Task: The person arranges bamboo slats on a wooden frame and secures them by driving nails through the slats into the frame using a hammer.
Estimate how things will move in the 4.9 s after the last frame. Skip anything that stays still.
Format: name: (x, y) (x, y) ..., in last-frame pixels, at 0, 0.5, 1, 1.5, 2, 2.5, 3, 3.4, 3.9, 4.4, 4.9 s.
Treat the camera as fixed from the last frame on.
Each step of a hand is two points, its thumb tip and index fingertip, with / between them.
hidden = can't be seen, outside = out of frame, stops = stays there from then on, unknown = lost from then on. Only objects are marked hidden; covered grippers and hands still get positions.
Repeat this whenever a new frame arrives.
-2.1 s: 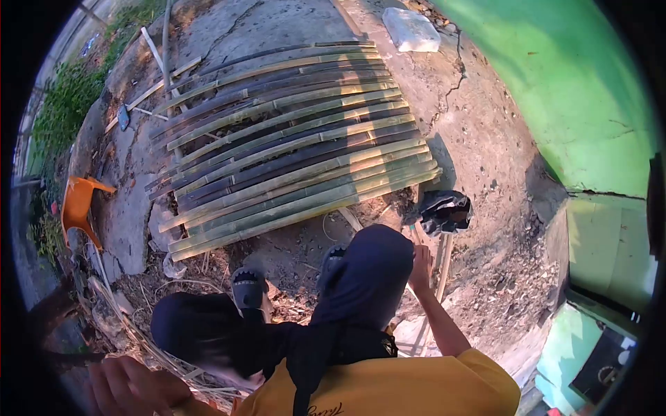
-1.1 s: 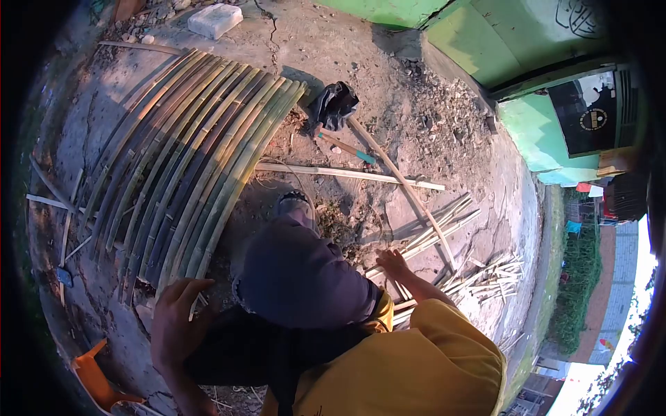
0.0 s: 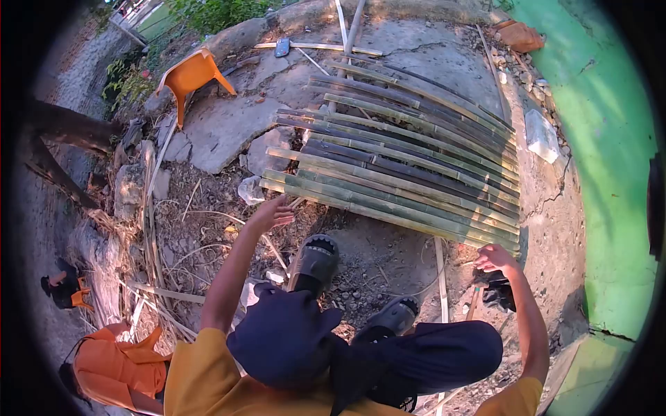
bamboo slat panel on wooden frame: (406, 161) (406, 161) (403, 153) (402, 148) (409, 146) (410, 154) (405, 144) (406, 164) (404, 180) stops
left hand: (284, 191)/(286, 200) (308, 189)/(309, 191) (305, 185)/(303, 184) (304, 181)/(302, 178) (316, 179)/(312, 175) (321, 184)/(320, 182) (316, 175)/(309, 168) (315, 208)/(310, 200) (314, 223)/(313, 219) stops
right hand: (478, 248)/(476, 252) (462, 230)/(461, 236) (457, 231)/(459, 230) (460, 236)/(461, 235) (469, 235)/(469, 233) (465, 236)/(464, 235) (468, 238)/(469, 236) (467, 253)/(470, 250) (460, 262)/(467, 259) stops

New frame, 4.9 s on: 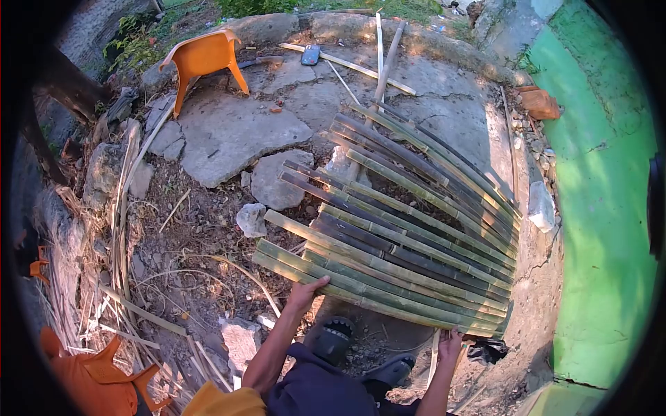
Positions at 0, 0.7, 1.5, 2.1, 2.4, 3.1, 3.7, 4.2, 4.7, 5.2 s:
small pale stone block: (339, 164) (339, 164) (339, 168) (335, 173) (337, 176) (338, 181) (338, 181) (338, 181) (339, 181) (337, 186)
left hand: (326, 276)/(323, 269) (328, 278)/(324, 272) (329, 280)/(324, 273) (327, 280)/(323, 274) (327, 281)/(322, 273) (324, 283)/(320, 276) (322, 288)/(318, 279) (322, 285)/(320, 279) (323, 286)/(321, 281) (322, 291)/(321, 288)
right hand: (457, 323)/(461, 319) (376, 177)/(375, 180) (371, 172)/(377, 155) (361, 176)/(362, 163) (368, 188)/(359, 177) (375, 178)/(371, 171) (363, 206)/(367, 186) (352, 191)/(358, 178) (361, 184)/(361, 189) (356, 185)/(350, 179)

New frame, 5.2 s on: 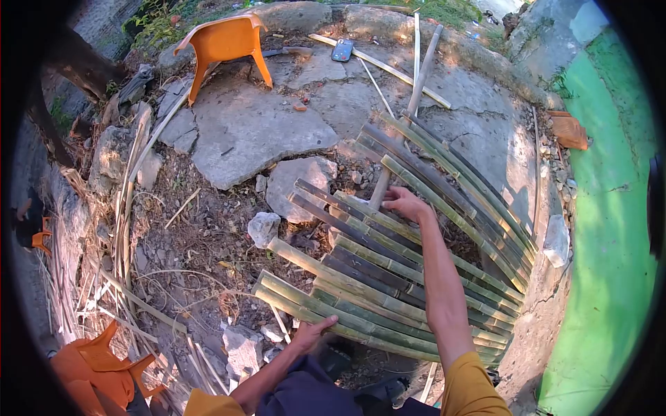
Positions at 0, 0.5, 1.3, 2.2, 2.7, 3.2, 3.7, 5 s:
bamboo slat panel on wooden frame: (414, 255) (412, 255) (420, 258) (431, 258) (419, 254) stops
hammer with teal handle: (445, 396) (445, 396) (445, 396) (445, 396) (451, 387) (461, 388) (512, 354) (386, 240)
small pale stone block: (360, 204) (364, 210) hidden hidden hidden (377, 212) stops
left hand: (332, 315)/(331, 308) (331, 314)/(329, 306) (325, 308)/(323, 300) (382, 251)/(369, 219) (381, 254)/(363, 216) (364, 244)/(364, 214) (359, 192)/(354, 190) (360, 198)/(352, 184)
right hand: (380, 205)/(375, 196) (385, 219)/(385, 204) (356, 214)/(361, 195) (495, 395)/(498, 390) (453, 381)/(462, 378) (462, 384)/(464, 382) (509, 348)/(505, 347) (386, 239)/(389, 231)

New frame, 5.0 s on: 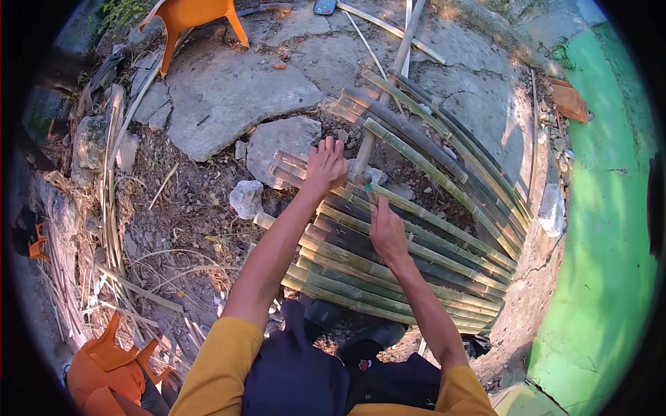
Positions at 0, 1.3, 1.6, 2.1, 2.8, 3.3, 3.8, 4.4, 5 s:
hammer with teal handle: (375, 206) (389, 210) (390, 209) (357, 228) (358, 225) (371, 220) (367, 219) (364, 227) (369, 232)
right hand: (375, 205)/(379, 196) (378, 201)/(384, 199) (380, 196)/(380, 195) (364, 212)/(365, 205) (357, 206)/(361, 207) (366, 204)/(370, 209) (364, 199)/(371, 204) (364, 199)/(368, 204) (363, 224)/(368, 215)

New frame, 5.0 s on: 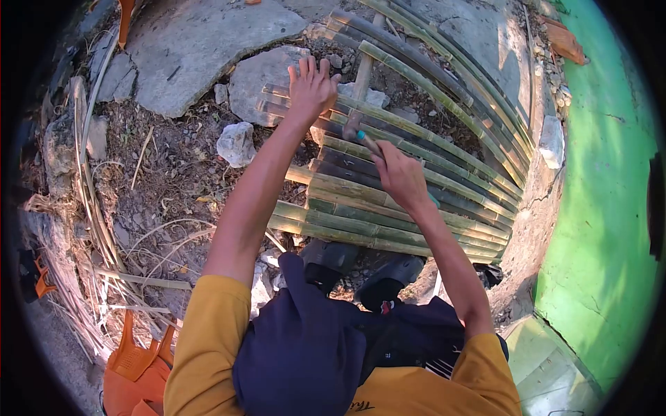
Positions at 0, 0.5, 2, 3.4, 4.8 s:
hammer with teal handle: (385, 158) (387, 146) (388, 100) (379, 143) (376, 166)
left hand: (338, 72)/(323, 64) (335, 73)/(322, 65) (340, 88)/(329, 84) (330, 79)/(318, 81) (329, 77)/(321, 79)
right hand: (377, 150)/(381, 140) (373, 140)/(372, 120) (370, 101)/(382, 94) (373, 134)/(371, 111) (389, 137)/(376, 128)

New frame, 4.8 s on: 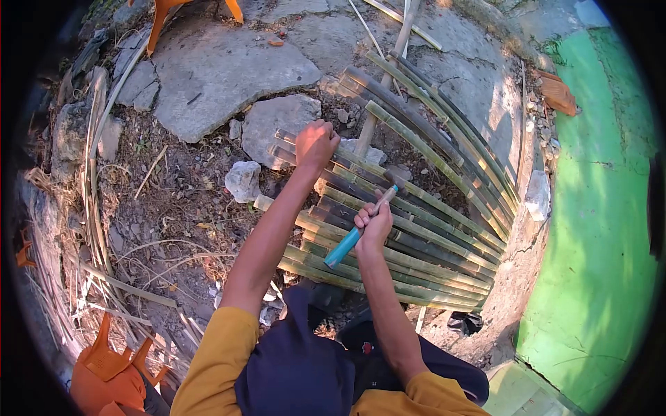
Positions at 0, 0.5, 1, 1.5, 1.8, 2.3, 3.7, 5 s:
hammer with teal handle: (368, 218) (365, 211) (380, 196) (383, 195) (381, 192) (377, 199) (387, 199) (407, 198)
right hand: (383, 193)/(373, 184) (379, 188)/(367, 181) (386, 184)/(389, 173) (379, 180)/(381, 171) (386, 175)/(387, 167) (379, 180)/(376, 180) (393, 172)/(377, 179) (413, 175)/(398, 175)

